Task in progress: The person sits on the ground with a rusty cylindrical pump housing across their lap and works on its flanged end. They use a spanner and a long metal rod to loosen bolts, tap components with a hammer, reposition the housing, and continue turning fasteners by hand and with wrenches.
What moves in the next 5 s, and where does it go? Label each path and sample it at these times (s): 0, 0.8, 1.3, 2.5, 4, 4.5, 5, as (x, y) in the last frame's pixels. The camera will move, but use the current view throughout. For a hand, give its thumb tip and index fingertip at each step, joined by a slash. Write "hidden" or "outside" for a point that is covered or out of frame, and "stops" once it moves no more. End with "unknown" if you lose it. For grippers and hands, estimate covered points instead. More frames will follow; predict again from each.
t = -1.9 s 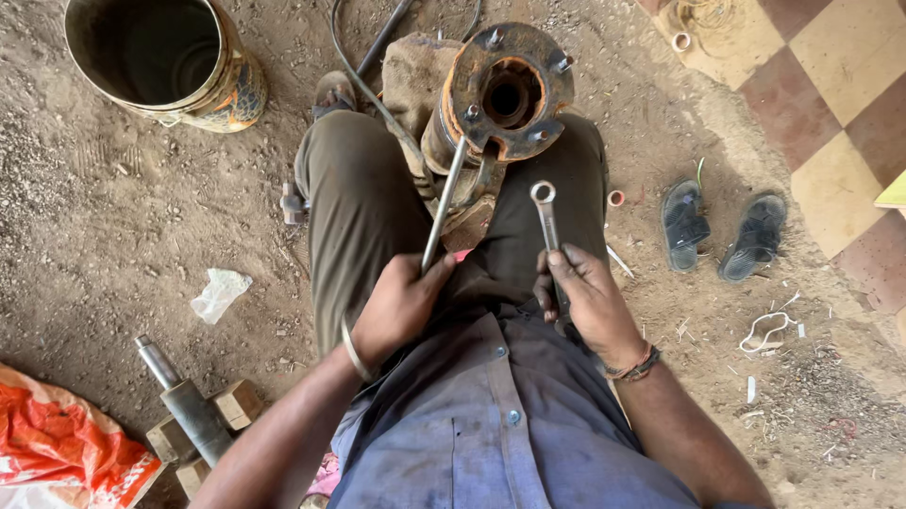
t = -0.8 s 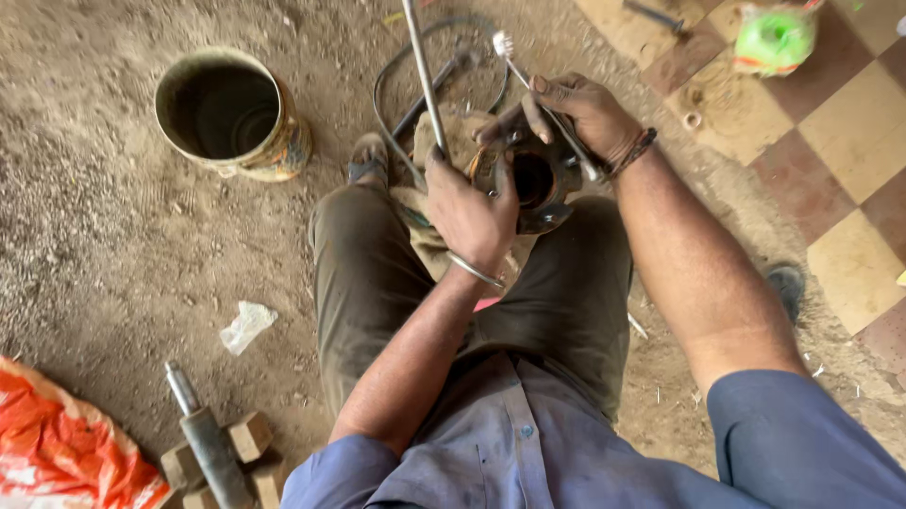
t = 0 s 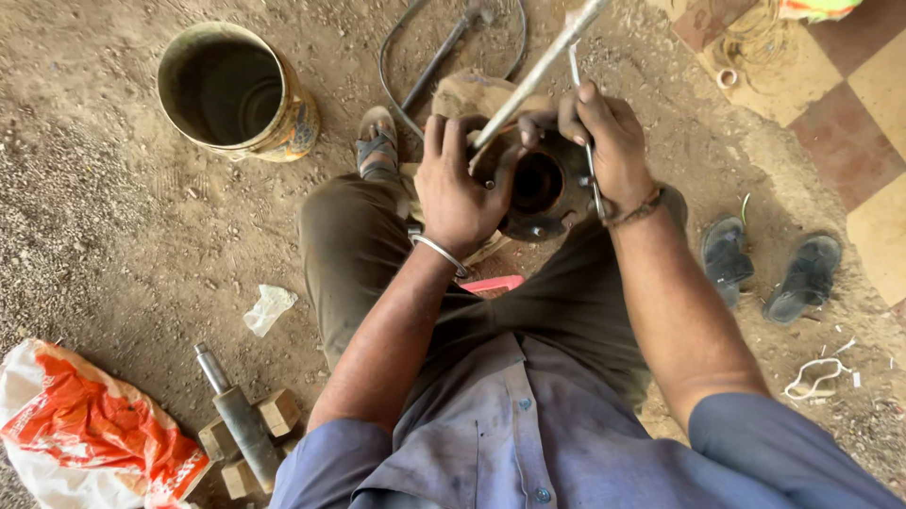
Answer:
rusty cylindrical pump housing: (529, 181) (547, 189) (547, 192) (550, 190) (532, 188) (517, 196) (520, 192)
long metal rod: (535, 76) (658, 139) (492, 199) (525, 297) (445, 202) (451, 166) (448, 160)
silver combination spanner: (586, 134) (638, 178) (633, 186) (645, 176) (614, 217) (600, 238) (593, 174)
left hand: (513, 150)/(484, 122) (565, 144)/(548, 113) (478, 289)/(481, 294) (516, 338)/(534, 371) (436, 206)/(422, 244) (443, 166)/(404, 172) (430, 125)/(410, 156)
right hand: (598, 91)/(583, 145) (687, 134)/(640, 155) (669, 157)/(631, 180) (679, 153)/(634, 176) (644, 203)/(607, 220) (623, 216)/(600, 225) (602, 141)/(581, 181)

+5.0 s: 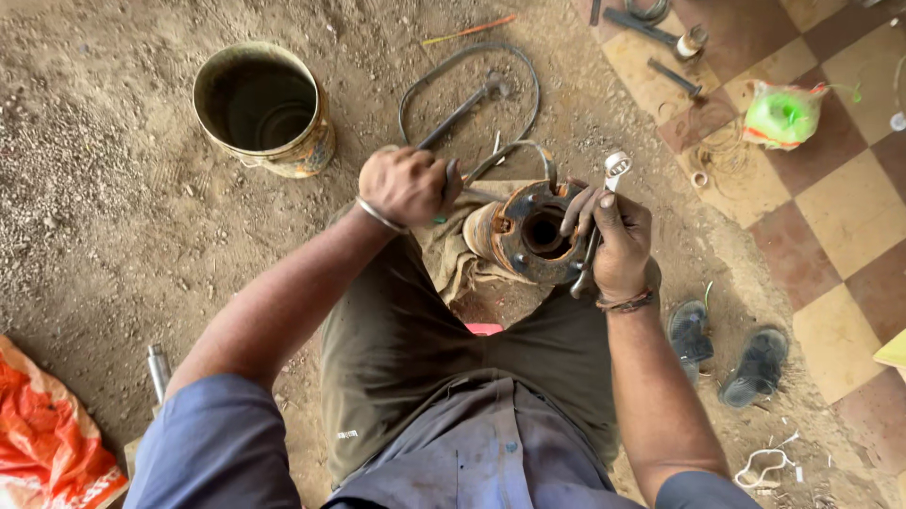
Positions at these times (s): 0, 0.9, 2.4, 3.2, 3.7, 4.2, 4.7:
long metal rod: (470, 194) (499, 140) (436, 265) (454, 286) (459, 293) (464, 284) (471, 280)
silver combination spanner: (599, 226) (571, 263) (542, 309) (580, 308) (598, 322) (517, 323) (509, 337)
left hand: (461, 160)/(435, 184) (513, 81)/(449, 85) (399, 295)/(389, 301) (419, 325)/(402, 334) (424, 329)/(419, 345) (436, 318)/(428, 336) (452, 306)/(444, 324)
right hand: (612, 198)/(586, 231) (598, 237)/(570, 243) (539, 309)/(525, 314) (567, 295)/(580, 307) (595, 324)/(602, 357) (526, 314)/(499, 348) (498, 337)/(489, 332)

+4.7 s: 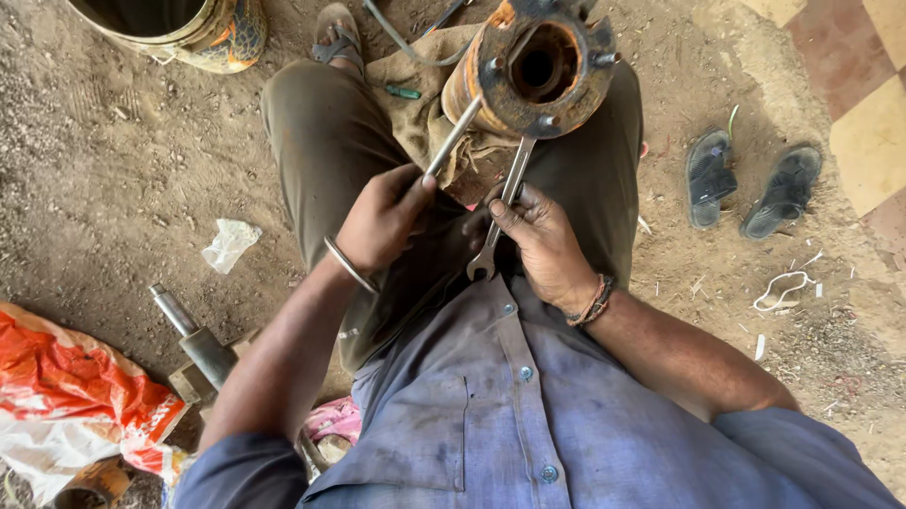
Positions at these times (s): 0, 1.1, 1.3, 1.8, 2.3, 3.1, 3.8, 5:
rusty cylindrical pump housing: (529, 73) (529, 73) (529, 73) (529, 73) (529, 73) (524, 85) (514, 100) (523, 85)
long metal rod: (450, 143) (456, 152) (451, 143) (452, 141) (451, 140) (446, 163) (439, 209) (460, 131)
silver combination spanner: (505, 202) (617, 170) (570, 188) (499, 198) (596, 174) (599, 182) (605, 237) (550, 195)
left hand: (432, 178)/(430, 201) (436, 183)/(420, 225) (432, 176)/(412, 217) (431, 171)/(418, 214) (431, 172)/(420, 215) (429, 194)/(417, 233) (422, 227)/(402, 270) (445, 159)/(437, 213)
right hand: (493, 204)/(482, 201) (622, 150)/(643, 189) (580, 161)/(583, 213) (518, 178)/(491, 182) (580, 150)/(578, 193) (596, 190)/(617, 224) (605, 278)/(638, 256) (552, 173)/(539, 196)

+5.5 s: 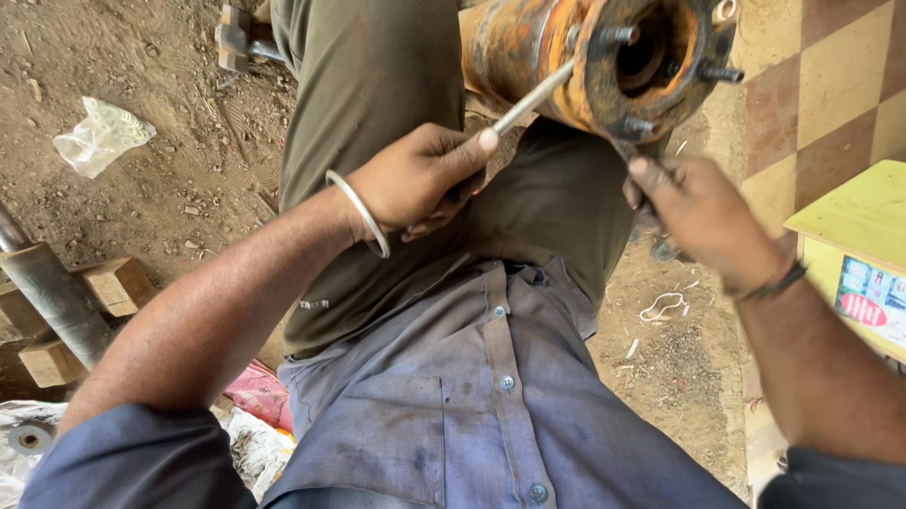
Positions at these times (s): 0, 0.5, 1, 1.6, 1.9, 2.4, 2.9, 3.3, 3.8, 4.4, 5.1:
rusty cylindrical pump housing: (595, 59) (573, 75) (559, 113) (604, 51) (600, 54) (590, 84) (591, 68) (593, 61) (561, 106) (543, 139) (560, 91)
long metal rod: (525, 105) (481, 173) (453, 241) (508, 130) (517, 112) (525, 107) (525, 109) (507, 132) (464, 207) (424, 306) (461, 191)
silver combination spanner: (640, 184) (642, 226) (620, 284) (543, 200) (554, 197) (608, 218) (659, 198) (668, 169) (601, 276) hidden hidden
left hand: (489, 143)/(464, 197) (478, 204)/(437, 247) (455, 261)/(431, 288) (481, 160)/(468, 218) (480, 142)/(491, 201) (483, 123)/(456, 195) (485, 138)/(453, 203) (473, 165)/(446, 220) (459, 217)/(447, 251) (401, 311)/(393, 326) (450, 208)/(453, 238)
right hand: (636, 161)/(636, 202) (629, 279)/(671, 293) (623, 273)/(635, 315) (500, 209)/(492, 253) (556, 177)/(514, 194) (611, 171)/(583, 196) (627, 171)/(627, 204) (632, 179)/(627, 186) (618, 275)/(607, 276) (604, 268)/(591, 287) (609, 249)/(612, 278)

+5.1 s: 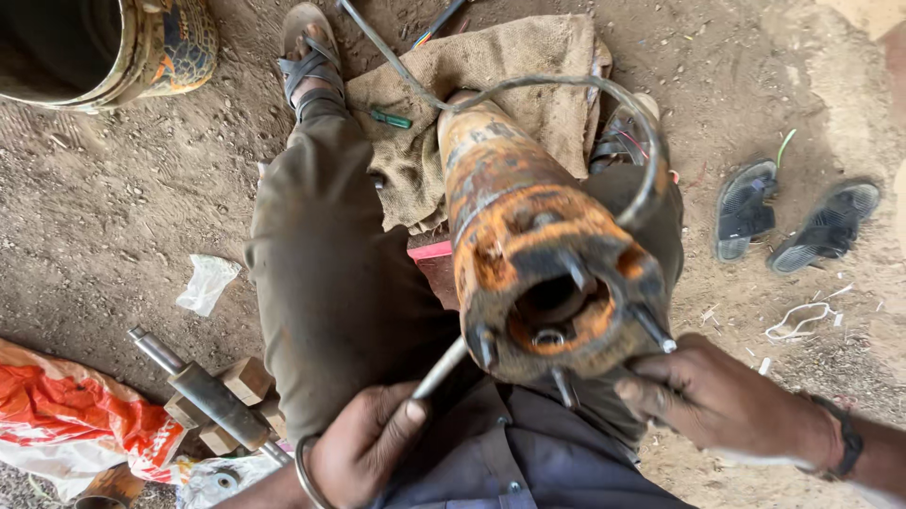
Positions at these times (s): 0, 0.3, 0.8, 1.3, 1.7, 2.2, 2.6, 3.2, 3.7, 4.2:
rusty cylindrical pump housing: (531, 240) (536, 247) (541, 254) (529, 245) (528, 236) (519, 237) (519, 247) (506, 223) (479, 222) (516, 224)
long metal rod: (439, 370) (436, 350) (434, 335) (431, 335) (416, 345) (387, 344) (384, 338) (367, 298) (360, 279) (378, 329)
silver combination spanner: hidden (633, 375) (618, 407) stops
left hand: (418, 409)/(438, 416) (418, 390)/(407, 431) (415, 377)/(405, 415) (419, 387)/(405, 407) (386, 406)/(369, 417) (350, 425)/(339, 437) (349, 418)/(338, 433) (330, 390)/(333, 392) (339, 347)/(335, 361) (348, 413)/(341, 429)
right hand: (623, 397)/(639, 418) (623, 367)/(631, 387) (665, 329)/(673, 317) (581, 300)/(577, 269) (577, 279)/(576, 253) (609, 270)/(576, 251) (631, 284)/(587, 273) (567, 241)/(566, 246) (532, 220)/(571, 232) (597, 235)/(613, 242)

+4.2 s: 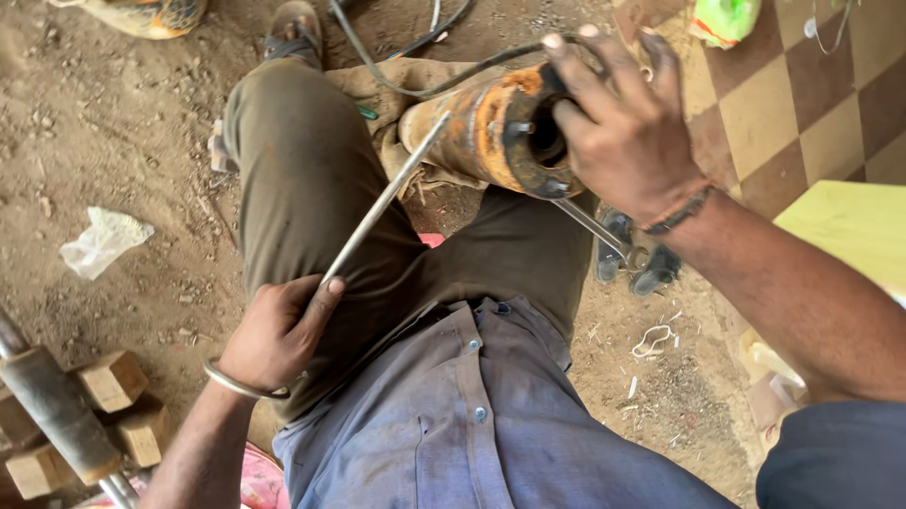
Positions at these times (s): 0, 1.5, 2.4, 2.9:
long metal rod: (379, 206) (380, 198) (389, 197) (396, 194)
right hand: (569, 115)/(578, 121) (590, 140)/(572, 107) (599, 161)/(583, 130) (614, 151)/(592, 131)

